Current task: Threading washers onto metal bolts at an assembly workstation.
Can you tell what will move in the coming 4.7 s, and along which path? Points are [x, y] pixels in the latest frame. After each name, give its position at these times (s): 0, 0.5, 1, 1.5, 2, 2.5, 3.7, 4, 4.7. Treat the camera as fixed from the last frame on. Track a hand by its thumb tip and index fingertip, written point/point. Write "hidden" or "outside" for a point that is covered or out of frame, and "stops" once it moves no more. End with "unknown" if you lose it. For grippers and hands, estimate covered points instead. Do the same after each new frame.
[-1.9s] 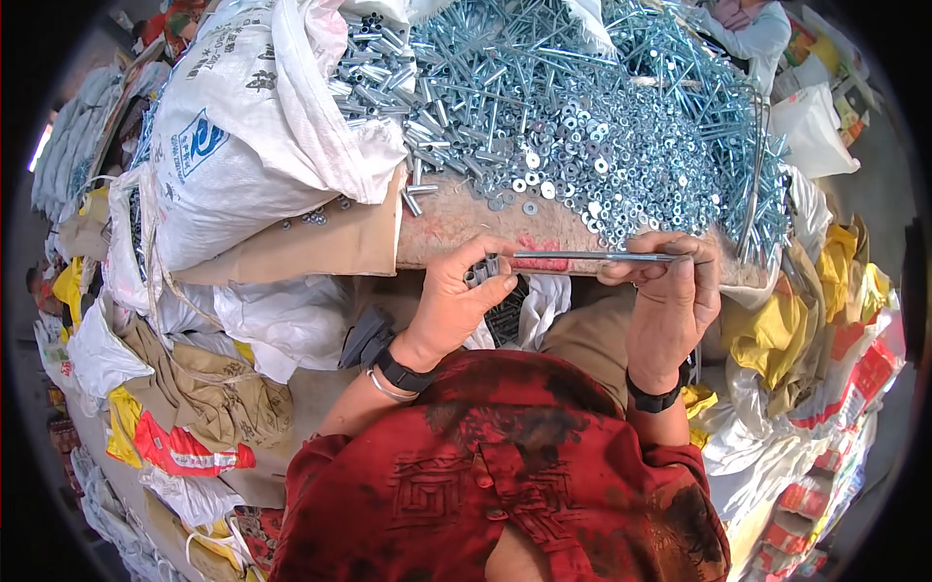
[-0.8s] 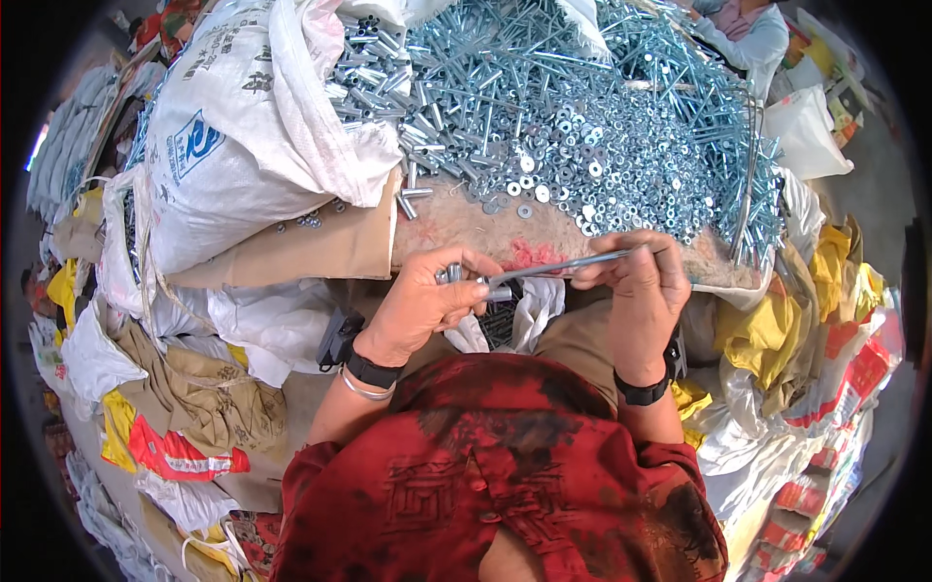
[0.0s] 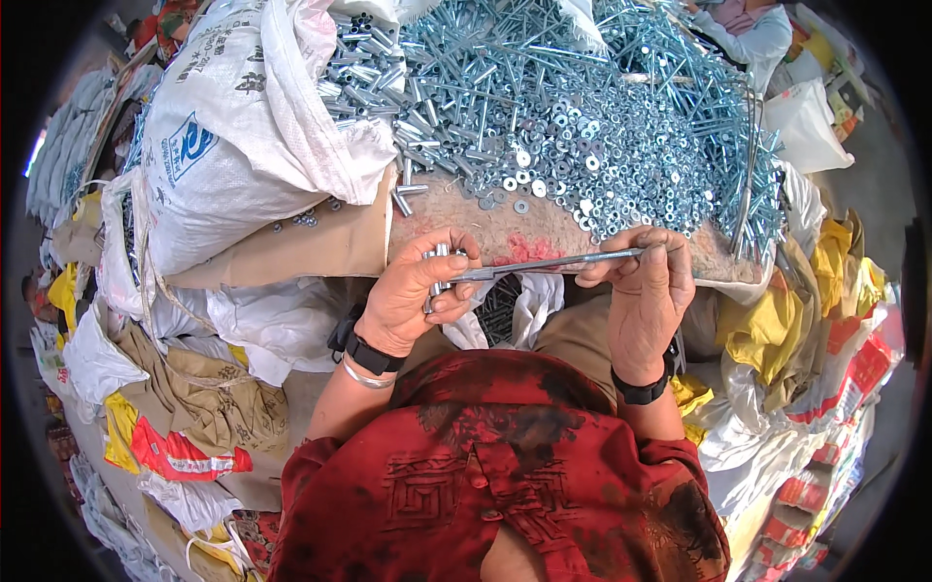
long metal bolt: [565, 262] [501, 248] [427, 236] [430, 244] [438, 240] [434, 240] [473, 274] [497, 287] [508, 238]
handful of metal sleeves: [438, 265] [422, 263] [442, 289] [428, 295] [435, 297] [429, 294] hidden hidden [480, 285]
metal sleeve: [475, 274] [440, 234] [440, 259] [436, 274] [446, 274] [440, 273] hidden hidden hidden
flat metal washer: hidden hidden hidden hidden hidden hidden [516, 242] [548, 269] [495, 271]
left hand: [458, 259]/[470, 255] [416, 226]/[432, 220] [455, 249]/[456, 254] [449, 275]/[451, 280] [458, 277]/[459, 279] [449, 273]/[451, 279] [456, 301]/[447, 292] [474, 302]/[469, 294] [499, 290]/[499, 289]
right hand: [660, 249]/[642, 239] [563, 271]/[558, 265] [464, 275]/[482, 281] [531, 186]/[528, 180] [498, 199]/[492, 189] [534, 196]/[541, 197] [523, 238]/[524, 243] [560, 258]/[550, 261] [603, 182]/[608, 178]

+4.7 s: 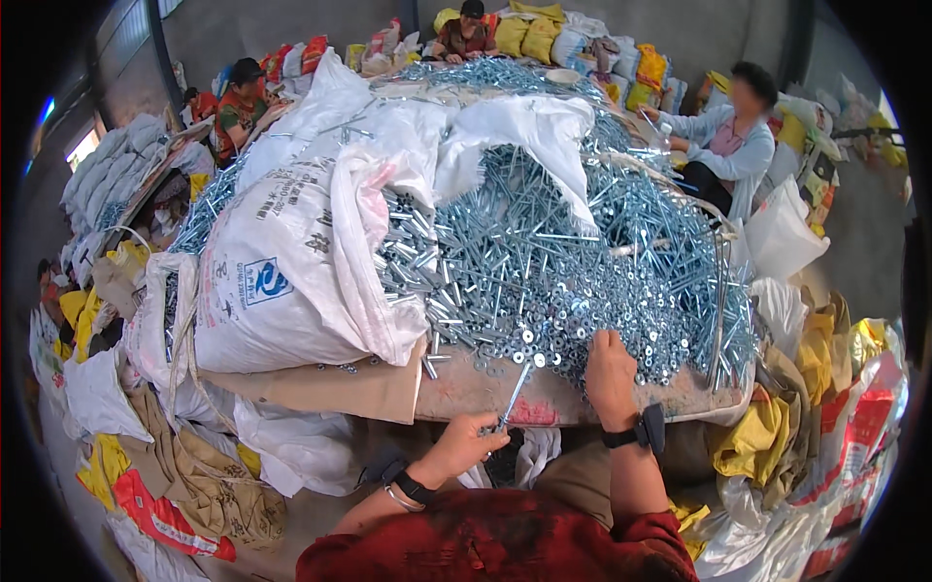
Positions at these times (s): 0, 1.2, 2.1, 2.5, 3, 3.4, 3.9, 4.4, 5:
long metal bolt: [514, 396] [568, 462] [548, 447] [546, 448] hidden hidden hidden hidden hidden
long metal bolt: hidden hidden hidden hidden hidden hidden hidden [549, 410] [505, 463]
handful of metal sleeves: [489, 432] [529, 480] [507, 470] [497, 465] [482, 458] [461, 450] [482, 447] [462, 447] [451, 462]
flat metal washer: [502, 422] [545, 477] [526, 461] hidden hidden hidden hidden hidden hidden
left hand: [506, 437]/[505, 436] [545, 486]/[546, 469] [526, 478]/[515, 474] [517, 470]/[513, 460] [499, 472]/[508, 461] [479, 456]/[479, 454] [497, 451]/[497, 453] [467, 417]/[478, 427] [446, 424]/[466, 428]
right hand: [593, 346]/[597, 342] [524, 480]/[504, 453] [552, 437]/[543, 438] [538, 447]/[548, 455] [584, 406]/[586, 399] [685, 303]/[687, 300] [695, 325]/[695, 317] [548, 406]/[553, 400] [533, 484]/[534, 473]

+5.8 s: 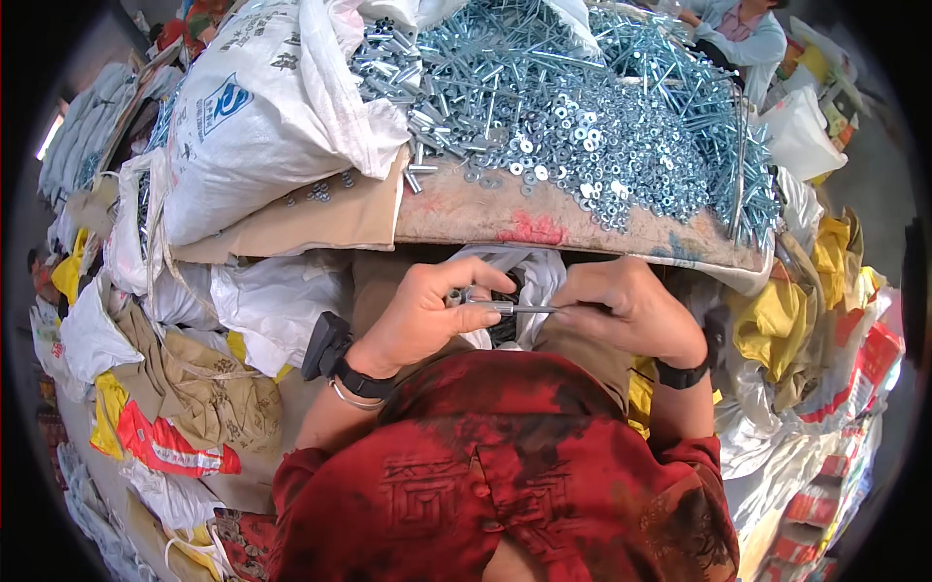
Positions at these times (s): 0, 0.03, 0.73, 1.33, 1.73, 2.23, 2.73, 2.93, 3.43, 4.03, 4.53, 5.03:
long metal bolt: [530, 308] [530, 303] [451, 247] [467, 250] [451, 248] [434, 248] [502, 287] [502, 291] [483, 245] [516, 260] [535, 273] [548, 257]
handful of metal sleeves: [460, 297] [463, 290] [456, 309] [455, 293] [441, 288] [423, 290] [439, 288] [446, 287] [462, 285] [487, 298] [496, 297] hidden
metal sleeve: [495, 307] [501, 302] [471, 290] [469, 292] [456, 287] [433, 286] hidden hidden hidden hidden hidden hidden
flat metal washer: hidden hidden hidden [537, 185] [538, 201] [539, 225] [539, 255] [549, 268] [478, 272] [503, 284] [511, 291] hidden
left hand: [503, 315]/[512, 286] [504, 316]/[514, 288] [479, 270]/[482, 286] [488, 289]/[492, 299] [473, 283]/[477, 293] [453, 285]/[452, 293] [484, 318]/[472, 309] [481, 308]/[473, 301] [494, 294]/[496, 293] [508, 303]/[507, 305] [510, 305]/[500, 298] [531, 306]/[532, 289]
right hand: [565, 313]/[563, 301] [558, 310]/[557, 298] [539, 151]/[531, 144] [551, 187]/[542, 179] [515, 189]/[520, 180] [525, 207]/[536, 196] [542, 258]/[545, 257] [551, 265]/[536, 254] [609, 175]/[612, 163] [561, 213]/[551, 202] [578, 242]/[577, 240] [509, 265]/[470, 252]

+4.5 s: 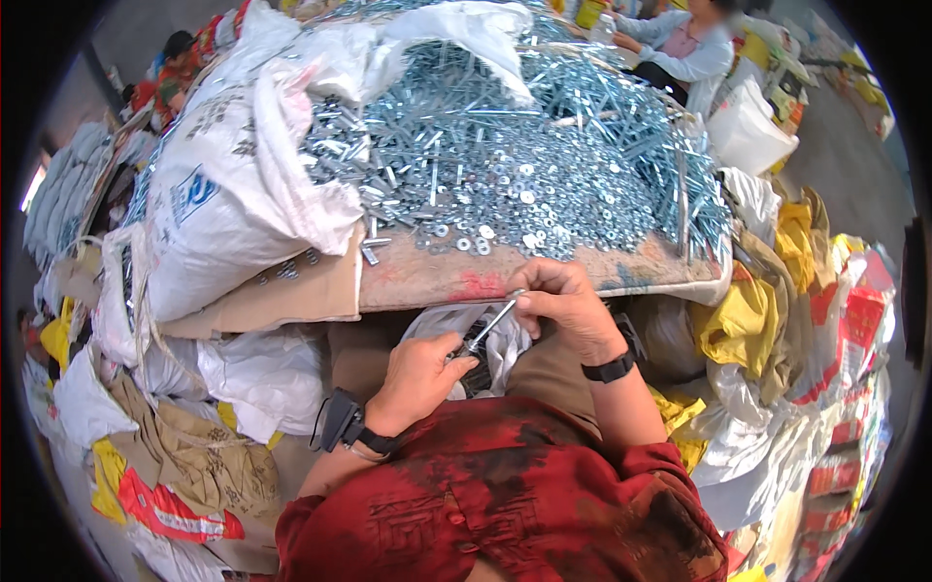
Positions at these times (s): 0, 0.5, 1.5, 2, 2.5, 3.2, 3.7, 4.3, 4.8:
handful of metal sleeves: [456, 354] hidden hidden hidden [352, 388] hidden hidden [346, 394] [342, 333]
torn white woven sack: [466, 29] [466, 29] [466, 29] [466, 29] [466, 29] [412, 8] [394, 11] [432, 13] [420, 17]
left hand: [469, 360]/[460, 354] [486, 359]/[486, 343] [490, 351]/[483, 339] [431, 330]/[435, 320] [362, 380]/[366, 376] [374, 401]/[372, 397] [367, 398]/[364, 391] [363, 386]/[363, 385] [368, 332]/[373, 328]
right hand: [518, 296]/[518, 293] [454, 328]/[422, 319] [482, 329]/[496, 331] [577, 234]/[574, 226] [686, 33]/[672, 32] [530, 80]/[527, 74] [515, 56]/[516, 51] [490, 111]/[492, 108] [491, 133]/[497, 128]

